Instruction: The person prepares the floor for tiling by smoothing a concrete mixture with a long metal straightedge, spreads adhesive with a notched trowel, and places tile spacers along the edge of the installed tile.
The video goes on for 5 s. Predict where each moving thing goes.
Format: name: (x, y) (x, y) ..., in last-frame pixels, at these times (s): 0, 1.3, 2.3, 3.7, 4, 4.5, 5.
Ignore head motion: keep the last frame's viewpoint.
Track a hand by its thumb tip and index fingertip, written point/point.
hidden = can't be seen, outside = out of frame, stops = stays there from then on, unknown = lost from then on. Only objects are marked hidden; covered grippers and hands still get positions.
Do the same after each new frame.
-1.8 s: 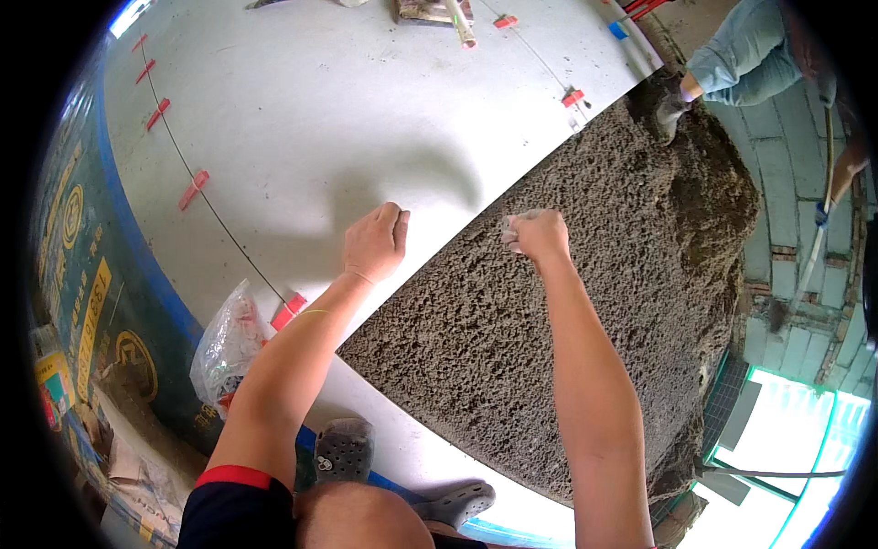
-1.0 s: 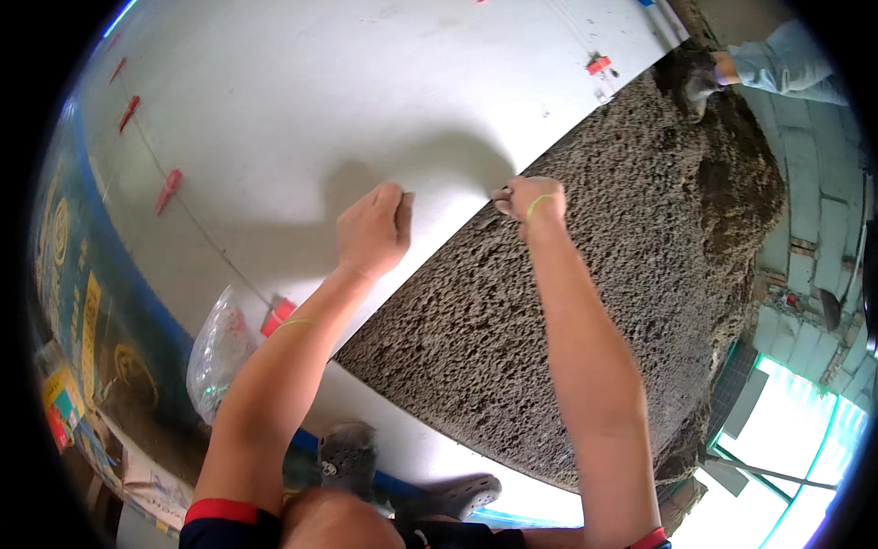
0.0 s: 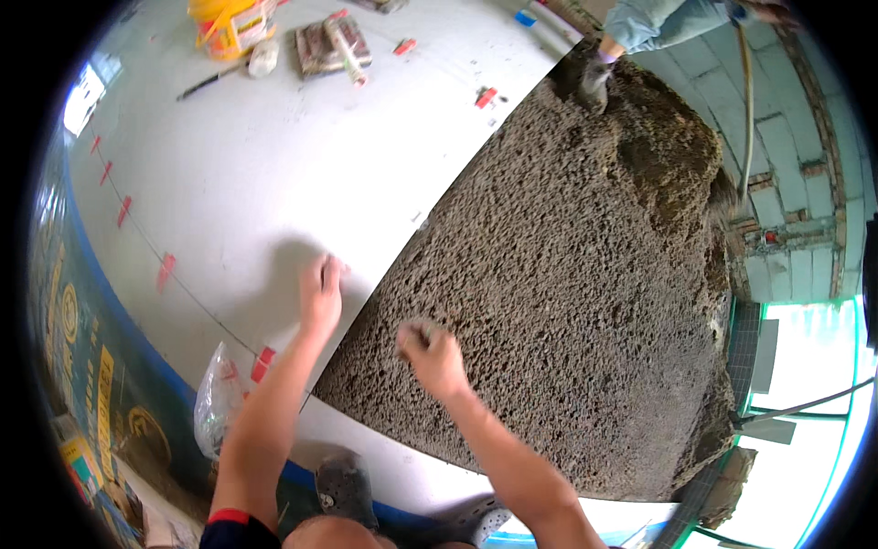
clear plastic tile spacer clip: hidden (347, 360) (330, 366) (323, 355) stops
clear plastic tile spacer clip: hidden hidden hidden (336, 458) (364, 432) (352, 413) (350, 412)
handful of clear spacer clips: hidden (347, 459) hidden (328, 478) (333, 489) (349, 511) (343, 503)
left hand: (337, 258)/(341, 269) (361, 453)/(364, 454) (273, 444)/(271, 438) (331, 469)/(339, 449) (336, 476)/(346, 458) (358, 495)/(370, 491) (349, 489)/(360, 486)
right hand: (403, 332)/(403, 329) (341, 361)/(351, 370) (337, 363)/(344, 372) (339, 459)/(334, 446) (368, 441)/(367, 431) (355, 424)/(353, 415) (355, 427)/(349, 414)

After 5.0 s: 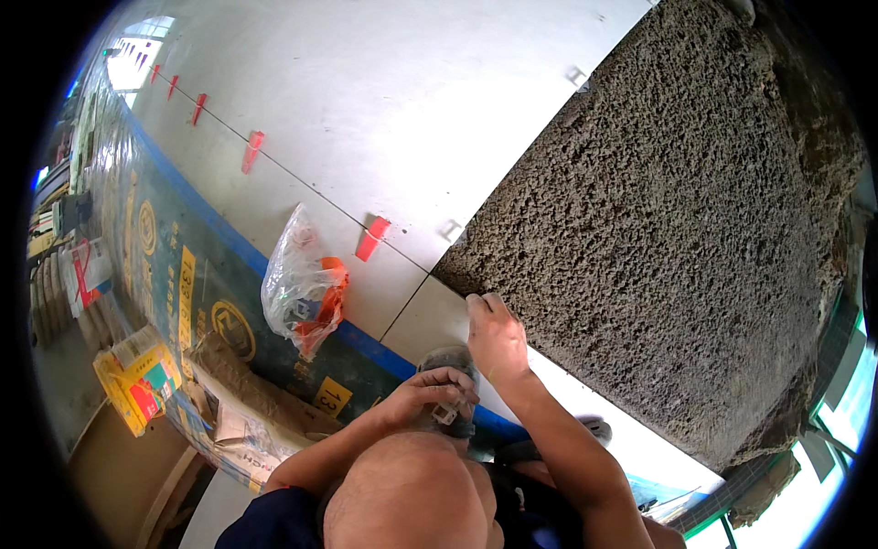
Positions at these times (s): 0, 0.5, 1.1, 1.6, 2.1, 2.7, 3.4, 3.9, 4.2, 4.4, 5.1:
clear plastic tile spacer clip: hidden hidden (529, 417) (592, 387) stops
clear plastic tile spacer clip: hidden hidden hidden hidden hidden hidden (663, 482) (651, 430) (643, 423) stops
handful of clear spacer clips: (446, 409) (451, 390) (503, 404) (507, 402) (499, 396) (505, 405) (513, 416) hidden hidden hidden (589, 469)
left hand: (457, 393)/(469, 390) (449, 382)/(467, 371) (513, 407)/(520, 408) (511, 401)/(514, 404) (509, 399)/(513, 402) (513, 410)/(515, 412) (519, 424)/(518, 425) (470, 389)/(464, 391) (497, 428)/(492, 427) (545, 471)/(538, 466) (594, 477)/(592, 472)
right hand: (476, 318)/(472, 302) (470, 379)/(480, 355) (518, 432)/(525, 412) (589, 394)/(597, 392) (577, 397)/(581, 387) (547, 419)/(560, 402) (659, 483)/(659, 482) (648, 434)/(651, 430) (637, 431)/(640, 424) stops

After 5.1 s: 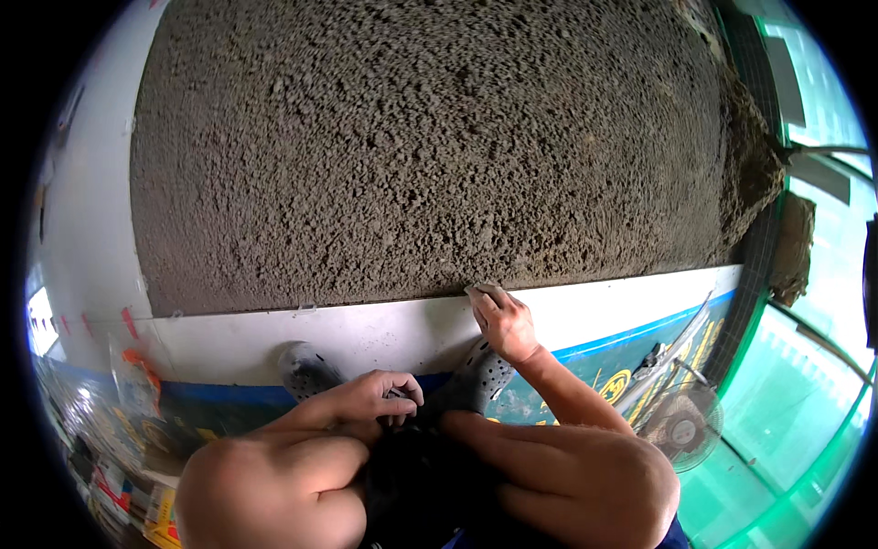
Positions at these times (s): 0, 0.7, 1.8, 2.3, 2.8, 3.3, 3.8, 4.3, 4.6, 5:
clear plastic tile spacer clip: hidden hidden (575, 292) (589, 280) (585, 276) (600, 278) stops
handful of clear spacer clips: (398, 398) (407, 388) (418, 367) (417, 366) (415, 362) (417, 362) (415, 359) (418, 363) (421, 362) (444, 355)
left hand: (410, 407)/(416, 398) (421, 399)/(428, 396) (428, 372)/(437, 361) (427, 373)/(437, 362) (426, 371)/(436, 357) (425, 372)/(435, 358) (422, 370)/(432, 356) (422, 373)/(434, 359) (425, 376)/(441, 357) (445, 372)/(463, 351)
right hand: (476, 305)/(471, 291) (484, 309)/(472, 296) (573, 298)/(574, 291) (592, 286)/(591, 281) (591, 287)/(589, 284) (604, 286)/(601, 280) (602, 284)/(602, 284) (603, 287)/(597, 285) (573, 297)/(578, 292) (472, 372)/(459, 357)

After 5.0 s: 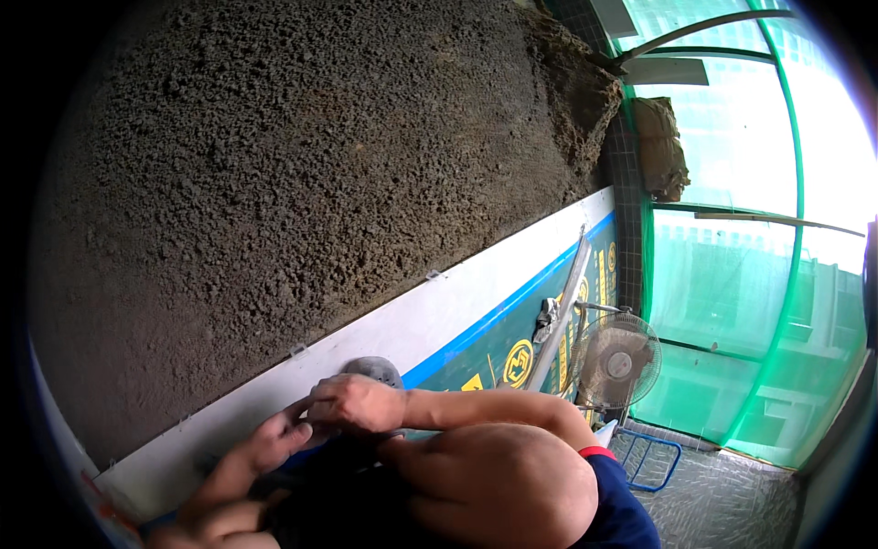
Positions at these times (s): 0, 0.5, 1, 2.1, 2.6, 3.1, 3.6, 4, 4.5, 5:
clear plastic tile spacer clip: hidden (518, 246) (510, 238) (518, 232) (523, 230) (524, 229) (519, 230) (520, 231) (508, 236) (503, 237)
left hand: (310, 432)/(322, 405) (231, 487)/(226, 491) (229, 495)/(220, 497) (222, 499)/(223, 514) (222, 498)/(225, 514) (225, 505)/(213, 497) (242, 503)/(219, 472) (239, 505)/(208, 476) (249, 511)/(213, 479) (248, 507)/(216, 483)
right hand: (332, 423)/(316, 414) (518, 247)/(520, 246) (514, 242)/(512, 240) (523, 236)/(520, 233) (530, 233)/(525, 231) (530, 234)/(526, 234) (520, 239)/(514, 237) (524, 240)/(519, 239) (512, 241)/(510, 238) (507, 244)/(503, 239)

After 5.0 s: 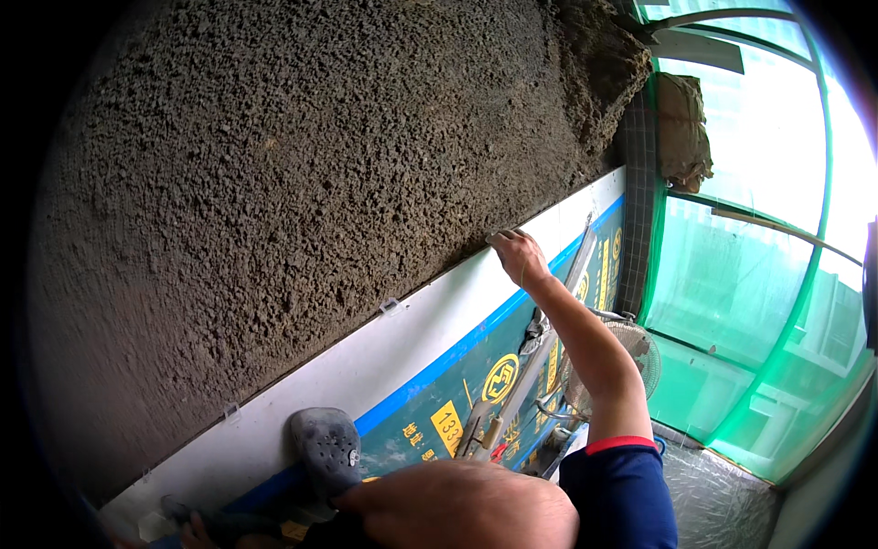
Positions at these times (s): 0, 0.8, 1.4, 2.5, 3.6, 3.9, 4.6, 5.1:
clear plastic tile spacer clip: (390, 306) (390, 306) (390, 306) (390, 306) (394, 299) (388, 294) (355, 324) (357, 324)
clear plastic tile spacer clip: (491, 237) (484, 249) (485, 247) (469, 254) (461, 260) stops
left hand: (222, 533)/(191, 510) (197, 516)/(197, 515) (194, 516)/(202, 533) (198, 520)/(205, 534) (189, 509)/(197, 528) stops
right hand: (495, 246)/(491, 239) (489, 255)/(486, 249) (492, 252)/(487, 247) (480, 264)/(468, 260) (405, 309)/(393, 302) (399, 302)/(389, 292) (368, 341)/(350, 326) (372, 336)/(353, 327)

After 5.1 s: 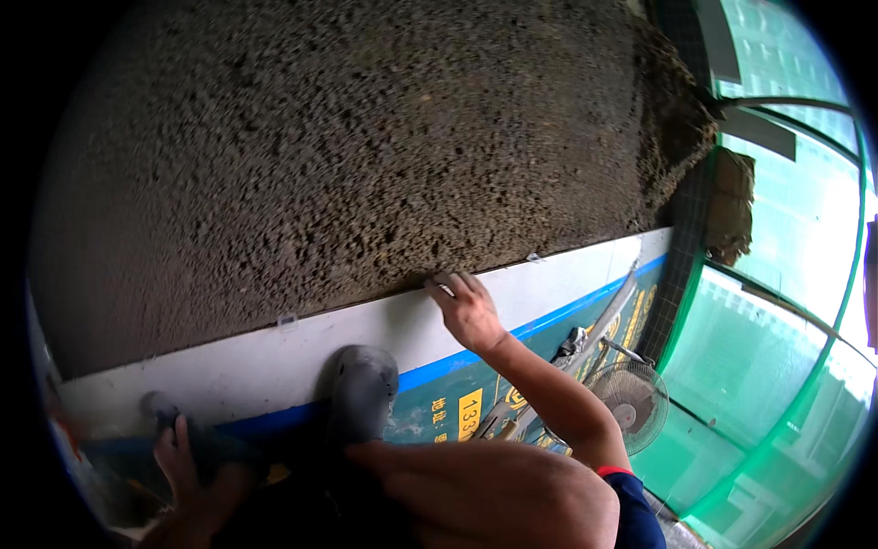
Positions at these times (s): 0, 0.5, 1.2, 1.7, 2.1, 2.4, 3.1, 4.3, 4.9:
clear plastic tile spacer clip: (435, 281) (435, 281) (439, 277) (433, 282) (436, 284) (439, 277) (434, 281) (421, 290) (417, 287)
right hand: (443, 298)/(429, 284) (440, 292)/(430, 284) (444, 291)/(433, 285) (459, 290)/(459, 273) (444, 294)/(438, 283) (454, 290)/(446, 282) (446, 293)/(439, 283) (432, 297)/(422, 286) (310, 341)/(292, 321)

